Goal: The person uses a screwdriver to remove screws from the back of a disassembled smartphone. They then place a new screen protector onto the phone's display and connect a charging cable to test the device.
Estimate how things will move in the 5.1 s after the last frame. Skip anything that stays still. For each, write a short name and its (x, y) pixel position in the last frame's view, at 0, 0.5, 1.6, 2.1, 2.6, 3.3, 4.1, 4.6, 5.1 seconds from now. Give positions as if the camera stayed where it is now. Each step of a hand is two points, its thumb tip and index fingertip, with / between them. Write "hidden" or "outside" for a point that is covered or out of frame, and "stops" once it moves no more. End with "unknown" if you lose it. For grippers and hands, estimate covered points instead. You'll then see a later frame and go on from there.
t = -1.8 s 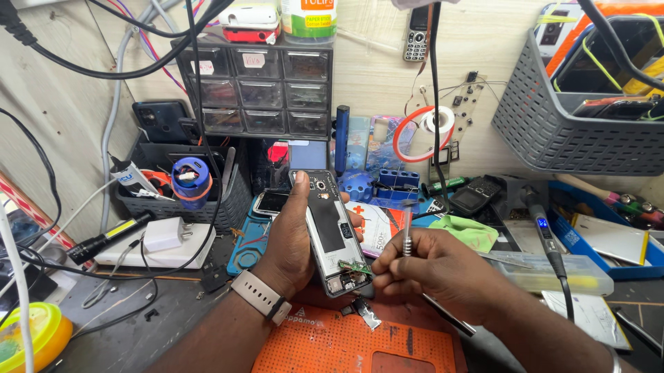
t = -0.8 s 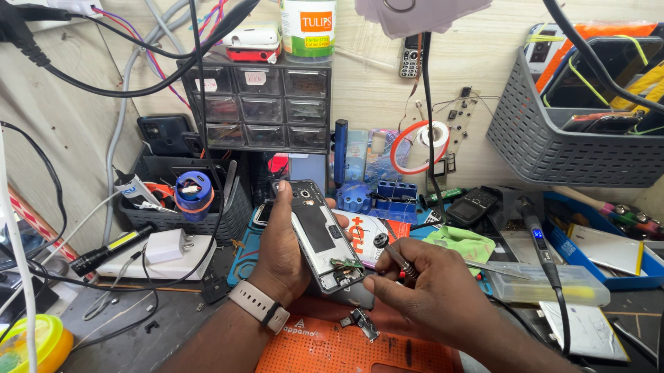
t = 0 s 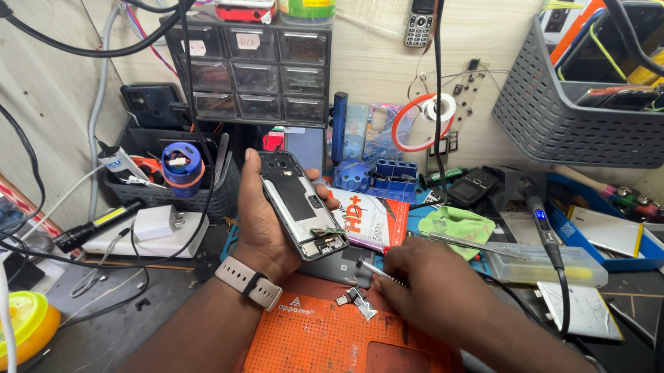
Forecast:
disassembled smartphone with exposed back: (299, 205) (302, 209) (311, 214) (328, 220) (342, 221) (355, 221) (356, 224) (364, 227) (367, 230)
metal precision screwdriver with ribbed grip: (386, 277) (407, 288) stops
slim silver craft knife: hidden (433, 293) (409, 272) (476, 223) (483, 224) (492, 238) (492, 242) (492, 263) (507, 232)
left hand: (242, 152)/(314, 171) (252, 155)/(318, 180) (307, 157)/(317, 188) (334, 168)/(334, 191) (362, 188)/(338, 199) (377, 203)/(347, 202) (380, 204)/(348, 208) (375, 195)/(345, 217) (374, 202)/(349, 219)
right hand: (376, 285)/(393, 280) (454, 316)/(476, 300) (396, 282)/(407, 285) (407, 238)/(403, 236) (414, 229)/(409, 225) (421, 222)/(414, 212) (419, 225)/(417, 216) (424, 234)/(429, 223) (434, 238)/(437, 234)

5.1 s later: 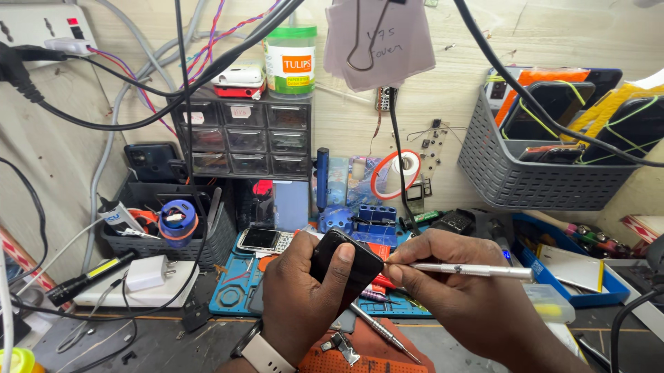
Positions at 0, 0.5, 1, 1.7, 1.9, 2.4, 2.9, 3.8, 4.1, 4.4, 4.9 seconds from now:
disassembled smartphone with exposed back: (344, 271) (333, 268) (281, 267) (292, 269) (296, 270) (300, 271) (300, 273) (296, 269) stops
slim silver craft knife: (462, 269) (436, 269) (399, 277) (350, 287) stops
left hand: (349, 247)/(329, 262) (329, 234)/(321, 247) (233, 207)/(295, 234) (246, 206)/(321, 224) (251, 206)/(329, 222) (256, 207)/(335, 221) (257, 206)/(337, 221) (247, 206)/(331, 214) stops
right hand: (403, 277)/(407, 273) (383, 287)/(382, 283) (384, 314)/(384, 299) (350, 338)/(362, 313) (341, 351)/(351, 316) outside/(342, 335) (363, 356)/(341, 326) (338, 329)/(342, 313) (339, 323)/(336, 310) (342, 326)/(344, 313) (337, 332)/(336, 314)

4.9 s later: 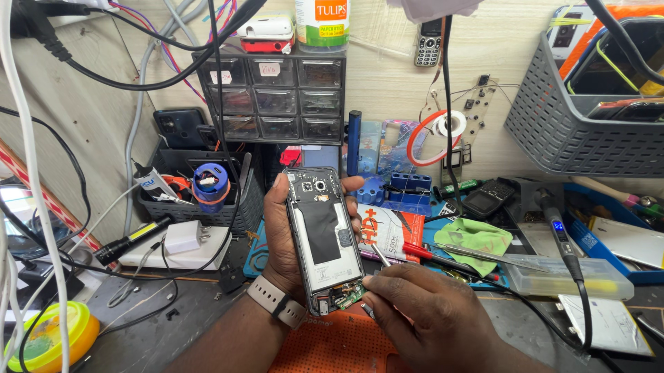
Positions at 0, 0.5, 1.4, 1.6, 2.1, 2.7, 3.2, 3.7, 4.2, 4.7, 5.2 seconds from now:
disassembled smartphone with exposed back: (325, 239) (324, 241) (333, 244) (334, 242) (336, 241) (361, 214) (383, 194) (379, 195) (380, 195) (382, 214) outside
left hand: (274, 172)/(359, 181) (275, 173)/(360, 182) (281, 175)/(362, 183) (284, 176)/(362, 183) (283, 176)/(366, 185) (347, 191)/(373, 202) (386, 253)/(393, 222) (386, 251)/(392, 222) (389, 251)/(396, 224) (377, 218)/(384, 227) outside/(243, 363)
right hand: (371, 303)/(369, 285) (369, 305)/(374, 297) (354, 311)/(355, 271) (355, 308)/(355, 273) (354, 311)/(348, 284) (390, 263)/(375, 248) (409, 244)/(390, 226) (409, 244)/(391, 225) (424, 237)/(397, 227) (418, 241)/(395, 250) (399, 262)/(409, 257)

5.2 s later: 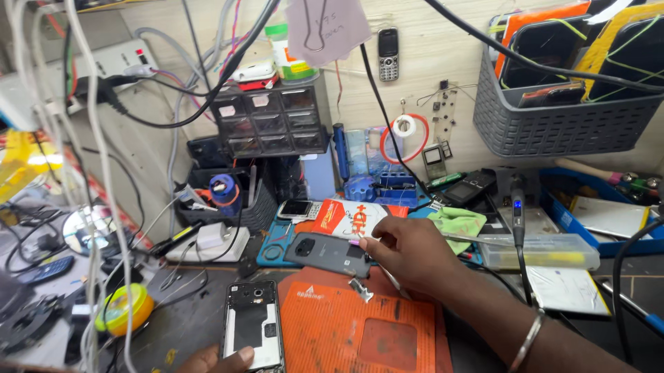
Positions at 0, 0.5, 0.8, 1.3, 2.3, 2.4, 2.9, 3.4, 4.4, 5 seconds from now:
disassembled smartphone with exposed back: (254, 326) (271, 337) (266, 333) stops
red and white Flextek HD+ package: (351, 221) (351, 221) (359, 226) (367, 225) (359, 208) (352, 204) (341, 202) (343, 207) (356, 207) (355, 206)
left hand: (250, 344)/(261, 334) (258, 351)/(258, 347) (248, 330)/(237, 322) (345, 208)/(322, 196) (326, 192)/(321, 187) (324, 182)/(319, 176) (313, 183)/(309, 173) (301, 202)/(296, 185) (309, 212)/(297, 195) (329, 205)/(319, 193)
right hand: (365, 242)/(379, 240) (377, 246)/(398, 202) (397, 235)/(400, 204) (386, 248)/(400, 210) (402, 228)/(412, 191) (404, 230)/(416, 197) (379, 225)/(390, 187) (382, 217)/(386, 206) (389, 212)/(396, 198) (400, 215)/(393, 199)

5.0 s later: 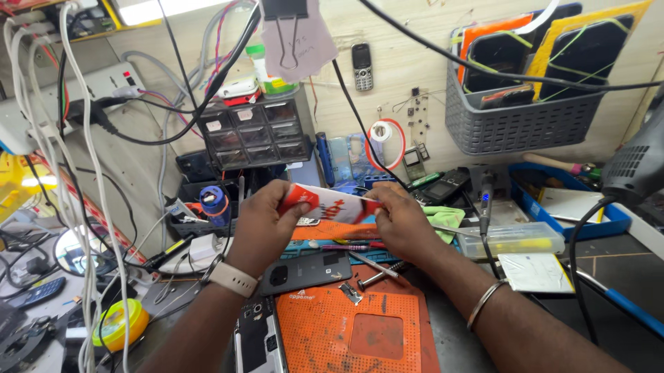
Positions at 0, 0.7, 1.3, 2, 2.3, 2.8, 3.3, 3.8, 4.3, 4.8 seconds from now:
red and white Flextek HD+ package: (330, 204) (283, 232) (346, 184) (368, 216) (369, 230) stops
replacement phone screen with copper back: hidden hidden (276, 284) (176, 318) (287, 336) (333, 369) outside outside outside outside
left hand: (306, 206)/(296, 196) (220, 275)/(238, 268) (244, 298)/(257, 292) (132, 371)/(106, 345) outside outside outside outside outside outside
right hand: (375, 210)/(368, 197) (267, 356)/(266, 151) (269, 214)/(283, 104) (345, 258)/(354, 195) (318, 349)/(287, 315) outside/(321, 296) outside/(335, 304) outside/(341, 307) outside/(345, 307) (364, 372)/(349, 305)

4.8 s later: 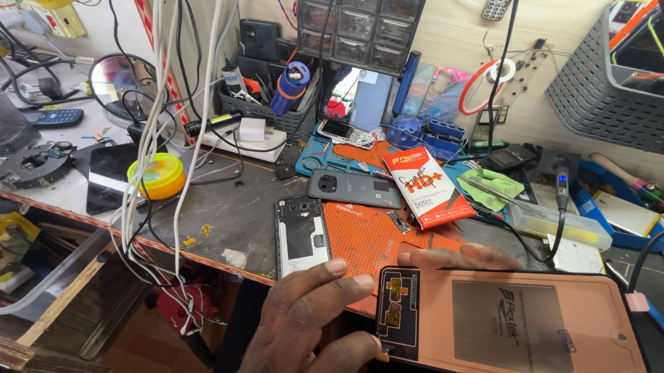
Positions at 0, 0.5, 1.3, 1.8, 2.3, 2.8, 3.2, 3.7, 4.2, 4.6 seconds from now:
replacement phone screen with copper back: (506, 321) (507, 321) (483, 250) (385, 219) (362, 219) (363, 222) (358, 223) (360, 229) stops
left hand: (384, 343)/(367, 342) (392, 352)/(379, 358) (302, 261)/(269, 207) (326, 290)/(302, 238) (329, 301)/(323, 271) (332, 300)/(327, 276) (338, 303)/(330, 267) (336, 300)/(331, 271) (331, 301)/(326, 268) (336, 305)/(332, 271)
right hand: (478, 311)/(446, 244) (476, 307)/(446, 246) (476, 266)/(447, 223) (385, 208)/(378, 204) (362, 210)/(354, 205) (364, 214)/(360, 210) (359, 213)/(354, 210) (360, 219)/(359, 207) (360, 229)/(375, 204) (354, 234)/(376, 202)

